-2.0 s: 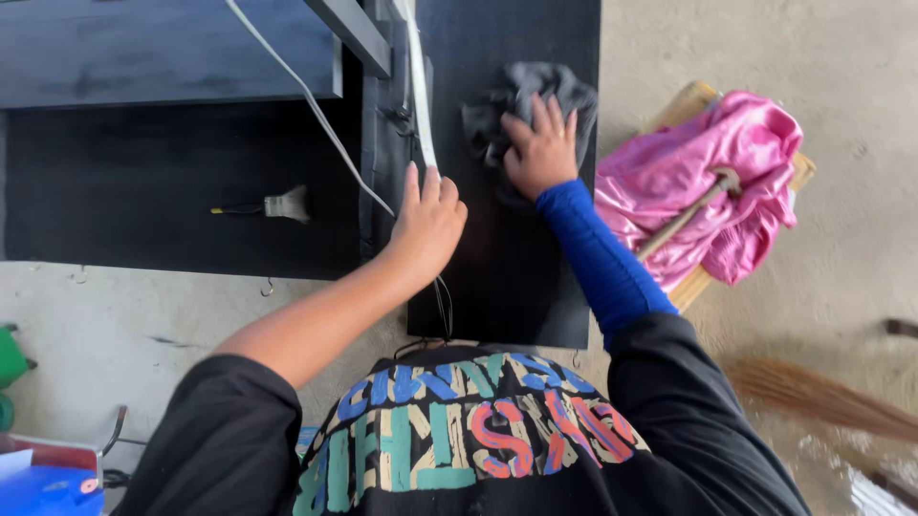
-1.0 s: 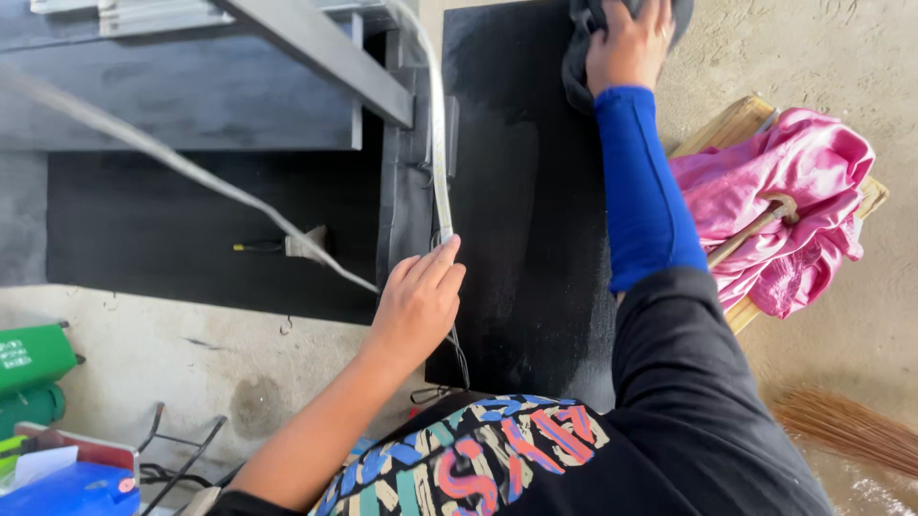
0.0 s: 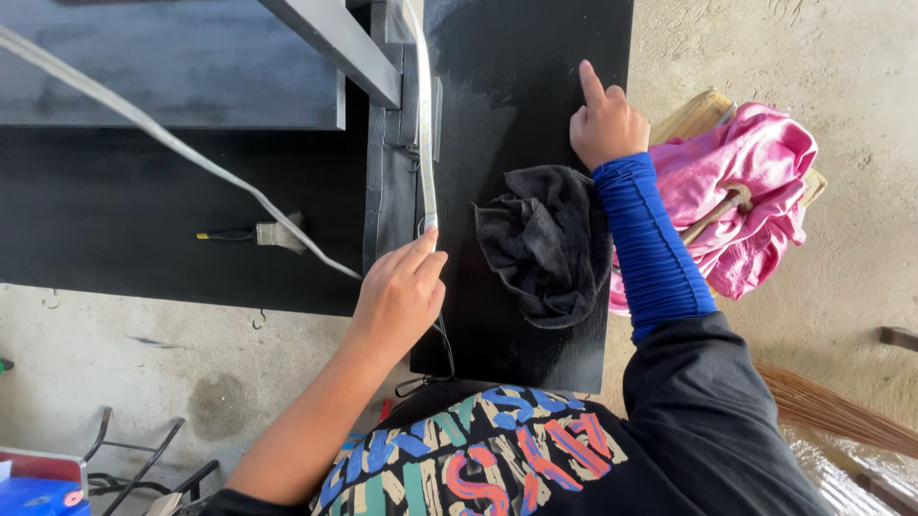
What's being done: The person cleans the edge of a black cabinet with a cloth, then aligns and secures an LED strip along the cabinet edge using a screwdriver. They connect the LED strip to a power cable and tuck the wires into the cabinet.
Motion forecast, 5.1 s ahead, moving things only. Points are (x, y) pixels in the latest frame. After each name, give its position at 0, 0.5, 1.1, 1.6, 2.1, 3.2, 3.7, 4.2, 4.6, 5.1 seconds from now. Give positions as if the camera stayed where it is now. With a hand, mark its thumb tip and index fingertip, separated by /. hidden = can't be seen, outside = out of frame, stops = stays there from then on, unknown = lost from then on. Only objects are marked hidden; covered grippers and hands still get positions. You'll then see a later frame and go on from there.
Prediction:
dark gray cloth: (545, 244) (545, 244) (530, 282) (541, 281) (541, 281) (566, 281) (563, 307) stops
white LED strip: (426, 115) (427, 117) (427, 118) (431, 125) (435, 124) (441, 144) (449, 104) (421, 84) (436, 117) (456, 191)
gray power cable: (251, 189) (251, 189) (251, 189) (251, 189) (251, 189) (251, 189) (251, 189) (251, 189) (251, 189) (446, 352)
left hand: (435, 273)/(440, 255) (445, 276)/(448, 256) (442, 273)/(446, 254) (448, 278)/(452, 256) (455, 278)/(460, 256) (390, 278)/(388, 281) (370, 235)/(368, 240) (399, 158)/(394, 157) (413, 203)/(407, 204) (476, 354)/(473, 330)
right hand: (585, 109)/(584, 63) (577, 118)/(572, 78) (533, 239)/(541, 207) (595, 124)/(577, 79) (586, 142)/(593, 100) (516, 302)/(525, 272) (469, 165)/(479, 148) (434, 172)/(440, 171) (454, 189)/(454, 178) (469, 215)/(464, 234)

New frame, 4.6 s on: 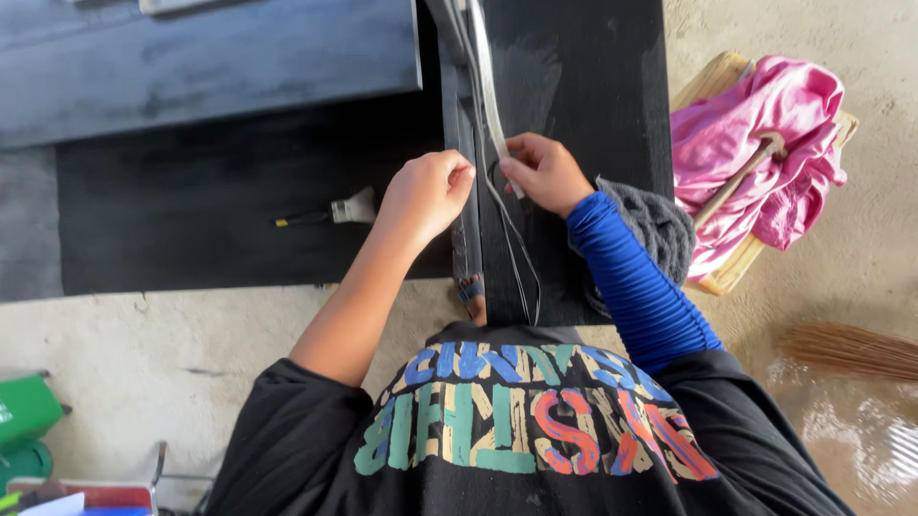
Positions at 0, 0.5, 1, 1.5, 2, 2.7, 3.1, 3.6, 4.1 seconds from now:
white LED strip: (488, 86) (511, 155) (509, 141) (514, 63) (520, 82) stops
gray power cable: (516, 244) (532, 295) (495, 295) (504, 280) (484, 285) (452, 315) (453, 287) (457, 290) (484, 340)
left hand: (473, 170)/(465, 173) (536, 323)/(528, 303) (504, 308)/(492, 311) (491, 280)/(468, 294) (498, 278)/(487, 294) (464, 250)/(515, 287) (492, 263)/(513, 278) (477, 287)/(503, 294) (484, 329)/(480, 359)
right hand: (502, 161)/(499, 153) (520, 183)/(513, 205) (513, 163)/(493, 189) (544, 127)/(523, 133) (537, 259)/(532, 274) (471, 308)/(468, 297) (496, 298)/(515, 301) (508, 330)/(521, 333) (565, 316)/(555, 338)

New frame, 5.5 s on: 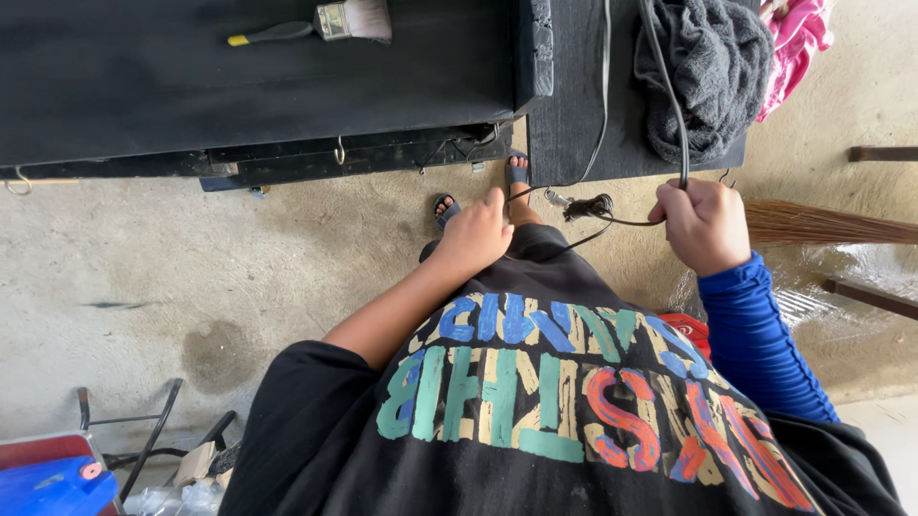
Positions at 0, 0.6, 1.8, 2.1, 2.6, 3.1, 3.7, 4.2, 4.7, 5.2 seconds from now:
gray power cable: (588, 209) (562, 224) (491, 74) (487, 64) (474, 27) (512, 9) (511, 3) (338, 86) (272, 58) (481, 95)
left hand: (508, 229)/(492, 205) (459, 259)/(450, 250) (485, 85)/(492, 105) (483, 80)/(492, 97) (477, 38)/(488, 49) (433, 43)/(410, 20) (520, 13)/(514, 51) (355, 106)/(336, 127) (280, 38)/(292, 55) (487, 113)/(495, 129)
right hand: (666, 190)/(657, 213) (649, 205)/(626, 249) outside outside outside outside outside outside outside outside

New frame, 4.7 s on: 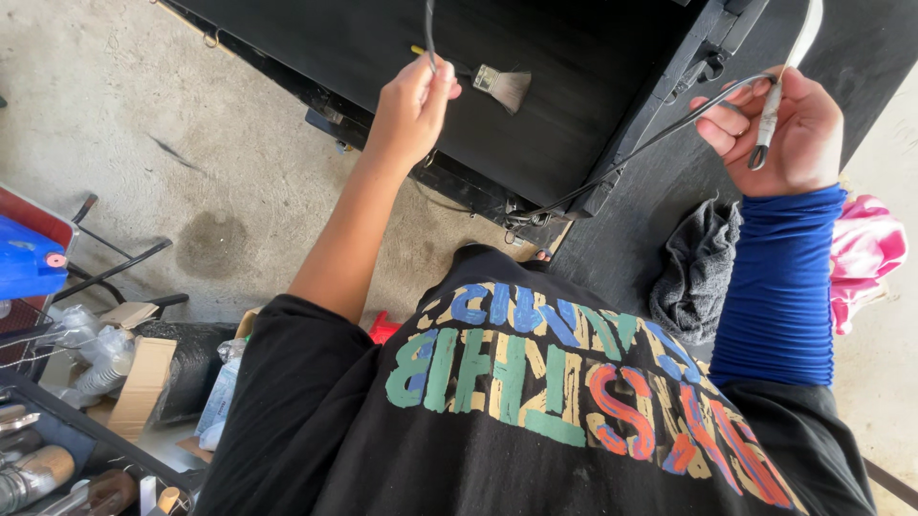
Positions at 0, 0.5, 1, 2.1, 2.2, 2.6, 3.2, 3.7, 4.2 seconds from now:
white LED strip: (808, 32) (763, 50) (784, 46) (793, 3) (805, 4) outside outside (750, 24) (748, 26)
gray power cable: (433, 72) (556, 188) (607, 217) (615, 142) (617, 141) (617, 142) (623, 133) (613, 135) (612, 134)
left hand: (448, 65)/(447, 78) (551, 201)/(550, 217) (608, 234)/(594, 253) (624, 155)/(624, 171) (623, 156)/(625, 171) (627, 156)/(628, 168) (634, 147)/(635, 157) (622, 150)/(626, 163) (622, 148)/(625, 163)
right hand: (797, 79)/(760, 109) (758, 82)/(731, 98) (745, 91)/(721, 108) (693, 69)/(703, 59) (722, 55)/(724, 51) (729, 39)/(732, 51) (698, 57)/(708, 72) (644, 97)/(633, 95) (643, 86)/(638, 91)

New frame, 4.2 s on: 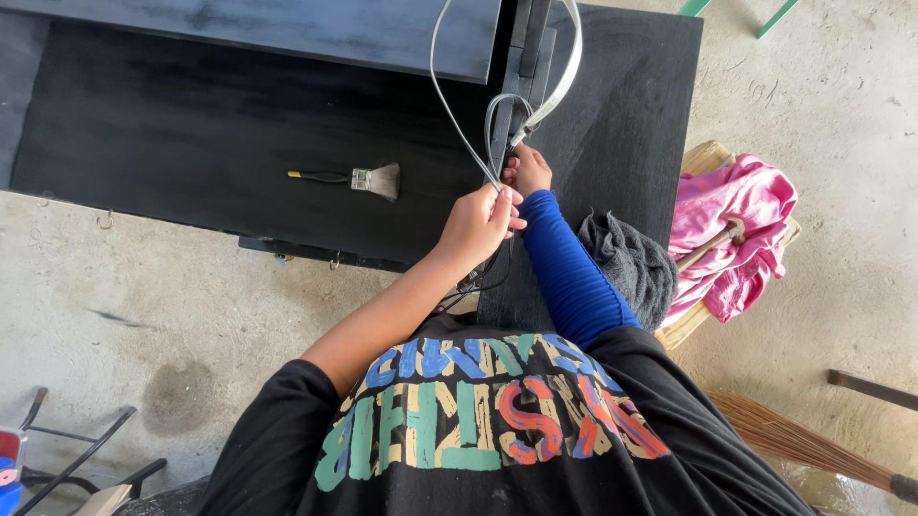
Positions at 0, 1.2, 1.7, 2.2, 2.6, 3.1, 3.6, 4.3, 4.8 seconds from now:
dark gray cloth: (631, 265) (631, 265) (631, 265) (631, 265) (631, 265) (631, 265) (631, 265) (631, 265) (610, 282)
gray power cable: (496, 183) (495, 179) (490, 184) (478, 191) (478, 190) (484, 191) (480, 191) (484, 192) (487, 192)
left hand: (509, 193)/(518, 203) (511, 190)/(518, 203) (505, 192)/(512, 207) (493, 197)/(501, 210) (494, 199)/(501, 211) (498, 200)/(507, 213) stops
right hand: (515, 132)/(513, 137) (514, 139)/(521, 139) (502, 147)/(512, 141) (505, 151)/(508, 152) (506, 146)/(512, 138) (501, 151)/(511, 139) (501, 156)/(507, 153) (576, 193)/(581, 194) (573, 238)/(585, 230)

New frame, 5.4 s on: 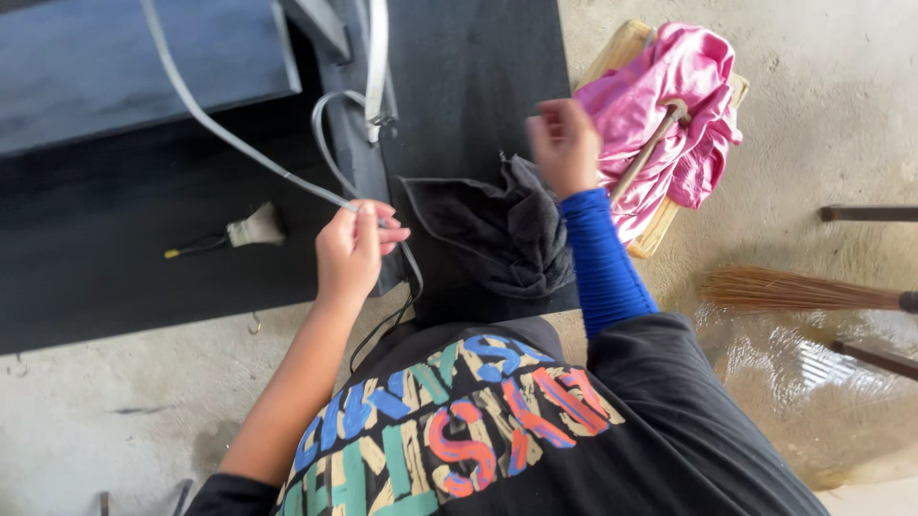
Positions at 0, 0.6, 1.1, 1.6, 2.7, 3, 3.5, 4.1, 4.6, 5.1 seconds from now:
gray power cable: (351, 205) (248, 267) (223, 328) (234, 305) (386, 187) (392, 184) (389, 185) (387, 198) (388, 202) (391, 206)
black-handled blade tool (screwdriver): hidden (574, 214) (574, 214) (575, 216) (568, 182) (453, 158) (442, 136) (447, 127) (442, 118) (440, 117)
left hand: (368, 204)/(389, 214) (274, 269)/(300, 281) (212, 317)/(240, 335) (241, 306)/(272, 319) (416, 197)/(411, 207) (411, 188)/(410, 203) (404, 187)/(401, 208) (402, 195)/(404, 213) (404, 200)/(405, 222) (407, 202)/(408, 226)
right hand: (535, 123)/(545, 112) (603, 199)/(611, 202) (594, 200)/(607, 205) (561, 201)/(574, 219) (597, 222)/(605, 193) (494, 164)/(478, 131) (474, 131)/(456, 106) (480, 124)/(460, 101) (478, 111)/(454, 95) (475, 111)/(450, 94)

